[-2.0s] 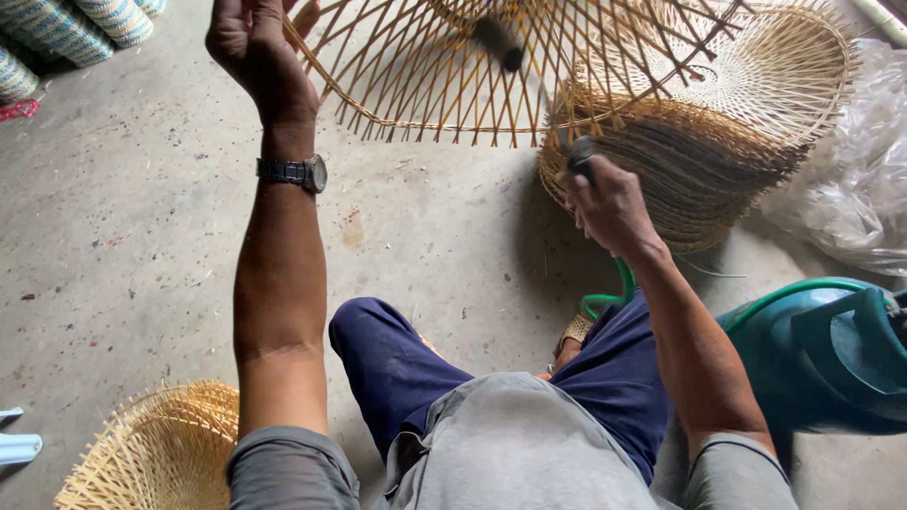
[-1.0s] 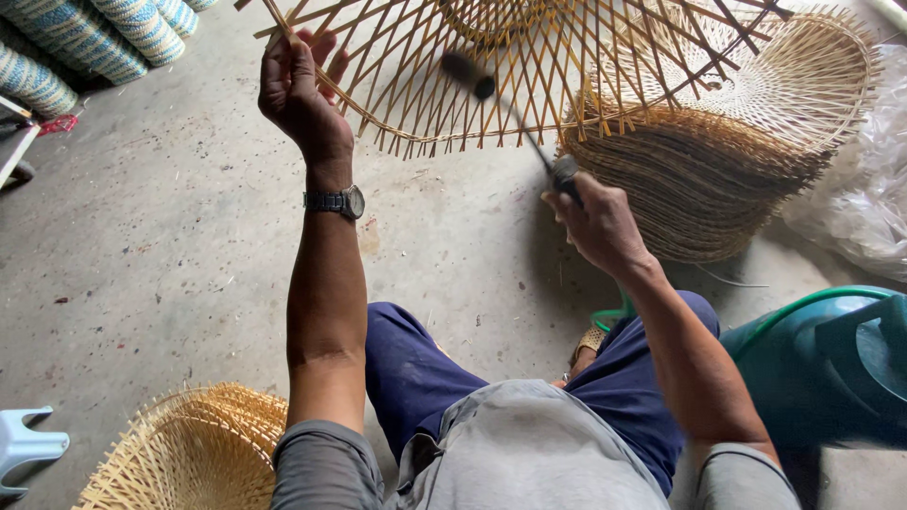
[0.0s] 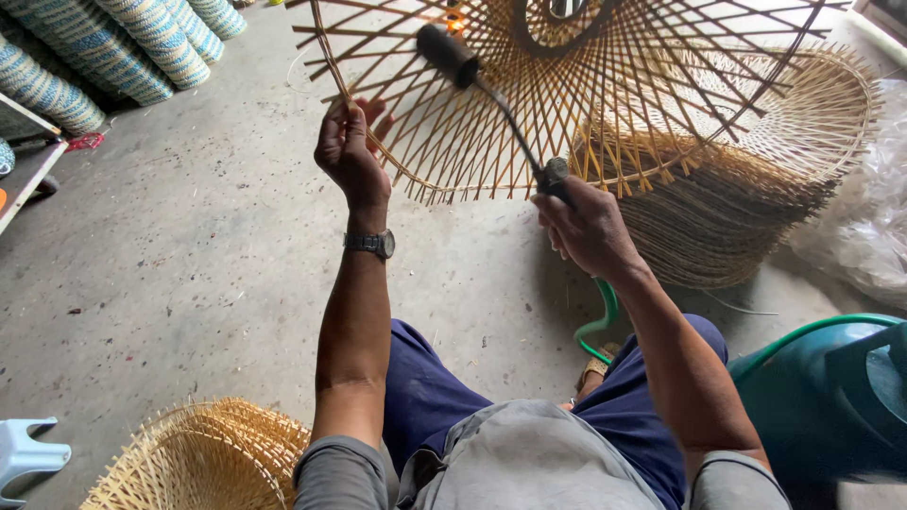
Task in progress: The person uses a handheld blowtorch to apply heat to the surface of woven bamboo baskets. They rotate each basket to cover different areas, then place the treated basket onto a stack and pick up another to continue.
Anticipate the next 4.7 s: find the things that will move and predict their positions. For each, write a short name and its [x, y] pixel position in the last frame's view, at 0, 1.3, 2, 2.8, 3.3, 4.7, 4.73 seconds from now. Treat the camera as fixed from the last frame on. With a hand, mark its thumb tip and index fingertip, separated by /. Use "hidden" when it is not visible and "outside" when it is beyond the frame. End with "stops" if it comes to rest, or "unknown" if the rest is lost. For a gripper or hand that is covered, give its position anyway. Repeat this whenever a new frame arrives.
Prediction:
woven bamboo basket: [553, 64] [485, 120] [423, 123] [418, 116] [419, 115] [382, 144] [381, 143]
handheld gas blowtorch: [507, 116] [604, 77] [647, 128] [651, 119] [645, 141] [557, 227] [556, 221]
left hand: [355, 109]/[354, 94] [345, 162]/[349, 159] [271, 140]/[275, 141] [235, 112]/[240, 114] [243, 118]/[250, 118] [198, 120]/[205, 117] [197, 121]/[205, 118]
right hand: [541, 195]/[544, 206] [606, 168]/[611, 180] [635, 188]/[632, 204] [638, 170]/[640, 183] [631, 196]/[631, 210] [583, 265]/[588, 280] [581, 262]/[586, 277]

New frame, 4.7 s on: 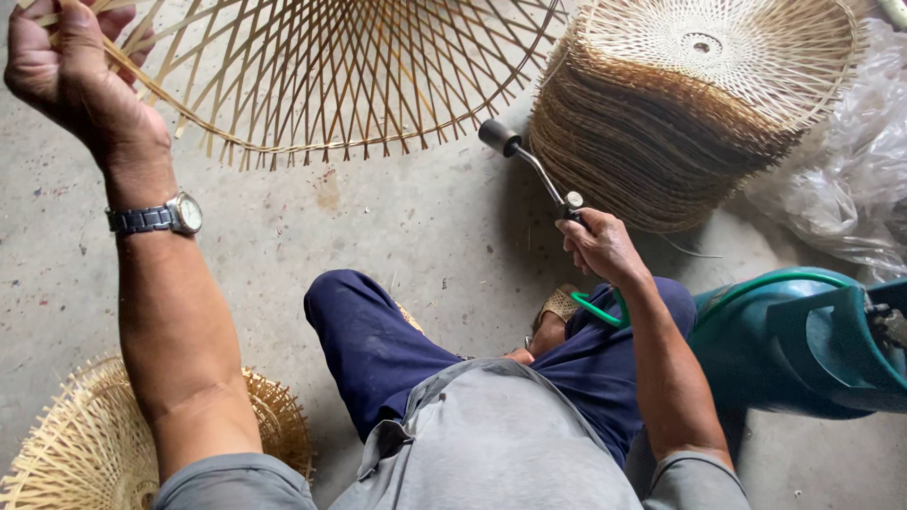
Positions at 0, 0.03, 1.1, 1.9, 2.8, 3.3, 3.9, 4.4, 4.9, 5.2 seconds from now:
woven bamboo basket: [340, 57] [338, 55] [393, 69] [433, 81] [453, 78] [488, 60] [457, 189] [433, 187] stops
handheld gas blowtorch: [541, 171] [541, 164] [619, 93] [485, 200] [513, 203] [476, 161] [567, 87] [541, 83] [518, 69] [494, 88]
left hand: [72, 2]/outside [71, 3]/[85, 0] [195, 70]/[200, 60] [240, 43]/[246, 27] [259, 45]/[265, 32] [295, 64]/[303, 55] [431, 132]/[451, 120] [425, 116]/[440, 111] [404, 163]/[365, 147] [451, 190]/[458, 187]
right hand: [566, 215]/[570, 232] [564, 212]/[567, 228] [605, 155]/[602, 174] [505, 248]/[511, 265] [529, 255]/[532, 271] [511, 233]/[512, 245] [550, 154]/[580, 141] [533, 140]/[565, 119] [516, 113]/[543, 93] [501, 130]/[521, 109]

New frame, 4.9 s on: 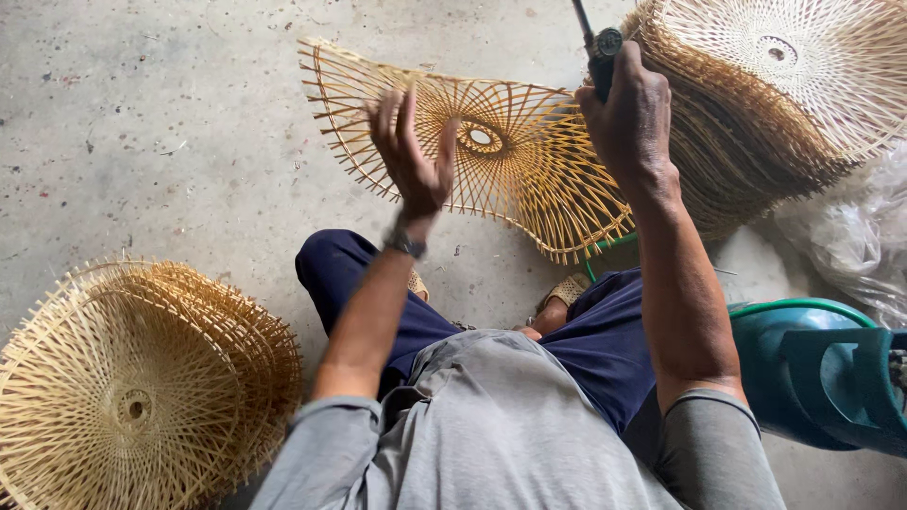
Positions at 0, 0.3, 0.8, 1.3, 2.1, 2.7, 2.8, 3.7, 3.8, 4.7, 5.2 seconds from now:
woven bamboo basket: [479, 149] [479, 149] [485, 128] [359, 46] outside outside outside outside outside outside outside
handheld gas blowtorch: [594, 42] [566, 58] [621, 33] [802, 41] [596, 121] [577, 134] [594, 119] [654, 44] [667, 33] [658, 52] [654, 41]
left hand: [452, 124]/[417, 99] [483, 161]/[488, 160] [517, 123]/[518, 123] [421, 15]/[377, 34] outside outside outside [367, 8]/[343, 8] [370, 5]/outside outside [424, 27]/outside
right hand: [580, 90]/[615, 73] [562, 105]/[590, 86] [599, 92]/[638, 70] [736, 114]/[742, 120] [584, 203]/[604, 209] [582, 203]/[599, 213] [585, 200]/[603, 209] [638, 132]/[655, 143] [646, 131]/[664, 141] [645, 143]/[663, 153] [626, 143]/[634, 155]

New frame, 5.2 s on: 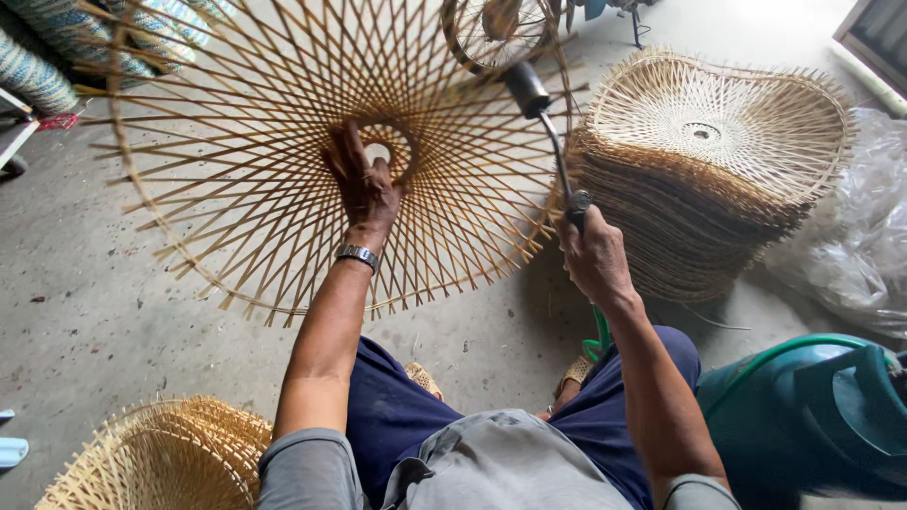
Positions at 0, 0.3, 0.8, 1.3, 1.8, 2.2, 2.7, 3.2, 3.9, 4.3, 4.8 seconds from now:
woven bamboo basket: [354, 149] [398, 173] [450, 206] [484, 288] [491, 287] [487, 274] [434, 223] [417, 239] [393, 208] [387, 214] [381, 204]
handheld gas blowtorch: [554, 144] [612, 108] [602, 183] [531, 243] [519, 254] [563, 244] [572, 248] [499, 221] [538, 208] [539, 229] [501, 218]
left hand: [391, 163]/[367, 140] [439, 216]/[407, 197] [453, 231]/[457, 198] [445, 291]/[493, 279] [455, 307]/[462, 306] [453, 251]/[453, 248] [423, 171]/[420, 167] [389, 158]/[384, 145] [342, 128]/[344, 89] [294, 115]/[283, 99] [278, 109]/[269, 87]
right hand: [557, 220]/[568, 228] [616, 185]/[617, 186] [587, 252]/[588, 256] [527, 303]/[533, 305] [516, 313]/[521, 319] [557, 306]/[561, 309] [565, 307]/[567, 314] [517, 285]/[517, 292] [545, 255]/[549, 269] [547, 282]/[548, 293] [522, 283]/[525, 289]

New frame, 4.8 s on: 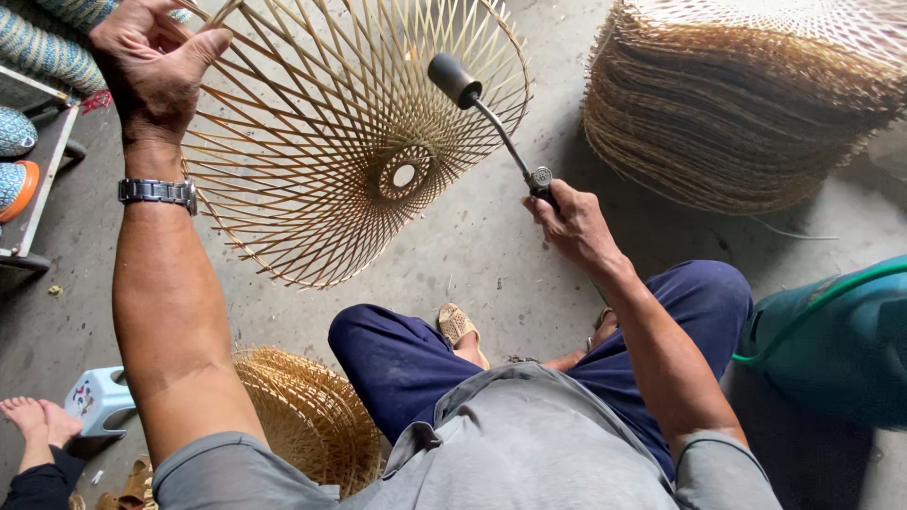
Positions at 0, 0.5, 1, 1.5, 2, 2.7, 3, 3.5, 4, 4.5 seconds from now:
woven bamboo basket: [361, 135] [350, 150] [329, 142] [332, 141] [332, 129] [330, 119] [326, 116] [304, 113] [292, 107] [282, 113]
handheld gas blowtorch: [500, 130] [499, 149] [482, 166] [468, 172] [463, 167] [535, 95] [555, 105] [540, 120] [509, 140] [502, 145]
left hand: [218, 42]/[198, 16] [190, 49]/[163, 13] [130, 58]/[89, 11] [111, 68]/[60, 32] [118, 56]/[63, 17] [102, 79]/[47, 46] [79, 83]/[21, 51] [27, 62]/outside [17, 70]/[30, 93] outside
right hand: [530, 204]/[536, 209] [524, 220]/[534, 229] [513, 233]/[521, 240] [512, 238]/[516, 247] [504, 225]/[511, 239] [564, 155]/[573, 172] [577, 162]/[586, 182] [559, 180]/[566, 200] [536, 210]/[541, 219] [522, 203]/[532, 215]

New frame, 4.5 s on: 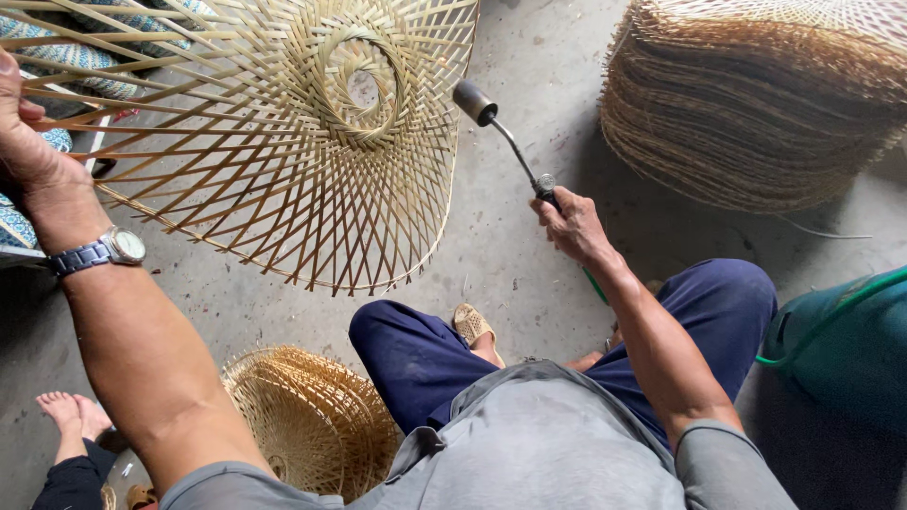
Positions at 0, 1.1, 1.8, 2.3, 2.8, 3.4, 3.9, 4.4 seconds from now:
woven bamboo basket: [298, 113] [306, 124] [323, 132] [332, 130] [323, 131] [346, 142] [362, 142] [386, 146]
handheld gas blowtorch: [514, 146] [524, 178] [505, 199] [492, 198] [510, 168] [462, 150] [478, 194] [426, 187]
left hand: [11, 76]/[26, 103] [31, 104]/[52, 127] [61, 78]/[87, 107] [111, 86]/[70, 80] [126, 104]/[80, 95] [178, 118]/[137, 112] [209, 127]/[174, 125] [266, 141]/[246, 142]
right hand: [534, 204]/[544, 217] [551, 223]/[562, 239] [546, 253]/[549, 267] [521, 261]/[527, 272] [534, 229]/[540, 244] [498, 211]/[507, 223] [512, 251]/[522, 263] [471, 237]/[481, 247]

